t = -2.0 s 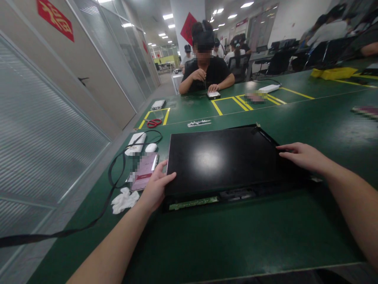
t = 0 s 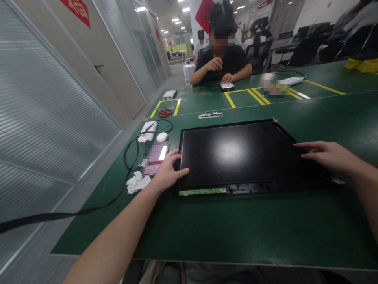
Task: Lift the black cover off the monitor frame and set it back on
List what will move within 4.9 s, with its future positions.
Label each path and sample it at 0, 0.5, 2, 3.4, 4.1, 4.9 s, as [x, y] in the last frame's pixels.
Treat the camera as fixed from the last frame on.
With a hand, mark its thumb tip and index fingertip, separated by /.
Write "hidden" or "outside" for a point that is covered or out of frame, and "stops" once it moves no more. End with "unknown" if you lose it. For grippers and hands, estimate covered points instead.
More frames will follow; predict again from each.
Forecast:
left hand: [188, 169]/[185, 159] [188, 170]/[184, 158] [200, 206]/[206, 167] [203, 203]/[209, 172] [203, 203]/[209, 172] [191, 174]/[197, 161]
right hand: [300, 155]/[294, 148] [302, 155]/[294, 148] [293, 150]/[290, 141] [282, 154]/[271, 143] [282, 156]/[274, 144] [294, 151]/[287, 143]

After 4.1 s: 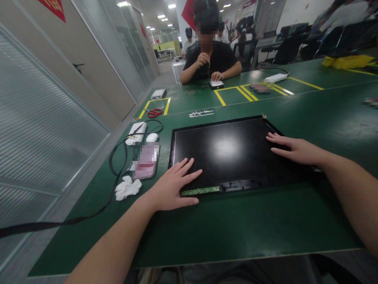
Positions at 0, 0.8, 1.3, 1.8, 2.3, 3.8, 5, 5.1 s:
left hand: [197, 203]/[202, 171] [184, 175]/[189, 161] [177, 189]/[182, 169] [177, 189]/[184, 172] [180, 187]/[183, 168] [171, 172]/[181, 166] [169, 162]/[171, 148] [170, 161]/[170, 148]
right hand: [271, 150]/[263, 139] [282, 144]/[275, 138] [284, 147]/[278, 142] [281, 148]/[277, 144] [280, 147]/[277, 142] [292, 147]/[280, 141] [288, 145]/[282, 141] [288, 145]/[281, 141]

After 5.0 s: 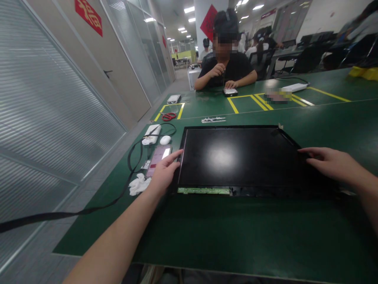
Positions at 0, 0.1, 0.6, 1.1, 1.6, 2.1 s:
left hand: [180, 164]/[183, 151] [181, 163]/[182, 151] [185, 161]/[181, 152] [192, 168]/[187, 153] stops

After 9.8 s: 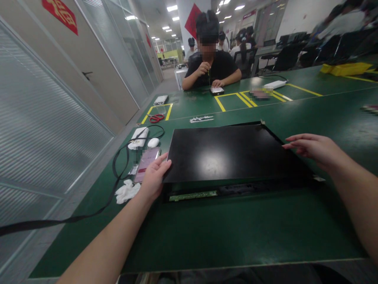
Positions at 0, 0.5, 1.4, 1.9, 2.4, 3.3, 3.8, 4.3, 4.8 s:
left hand: [175, 162]/[172, 154] [176, 163]/[173, 154] [176, 164]/[173, 154] [176, 165]/[173, 155] [176, 166]/[173, 157] [177, 171]/[176, 163] [178, 172]/[177, 164] [177, 169]/[175, 161] [183, 184]/[184, 167]
right hand: [290, 144]/[287, 142] [285, 147]/[284, 144] [285, 146]/[284, 146] [287, 148]/[283, 148] [283, 151]/[281, 151] [286, 155]/[281, 149] stops

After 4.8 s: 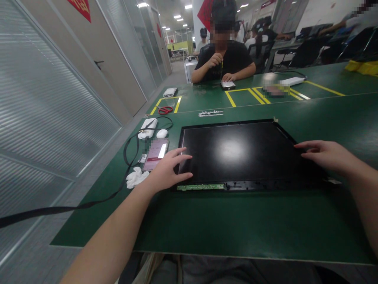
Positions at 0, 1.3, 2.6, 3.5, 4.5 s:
left hand: [190, 175]/[192, 159] [187, 181]/[193, 173] [197, 198]/[204, 168] [197, 198]/[204, 169] [187, 166]/[187, 153]
right hand: [301, 155]/[294, 150] [302, 154]/[295, 149] [291, 151]/[282, 146] [284, 155]/[274, 144] [295, 148]/[289, 139]

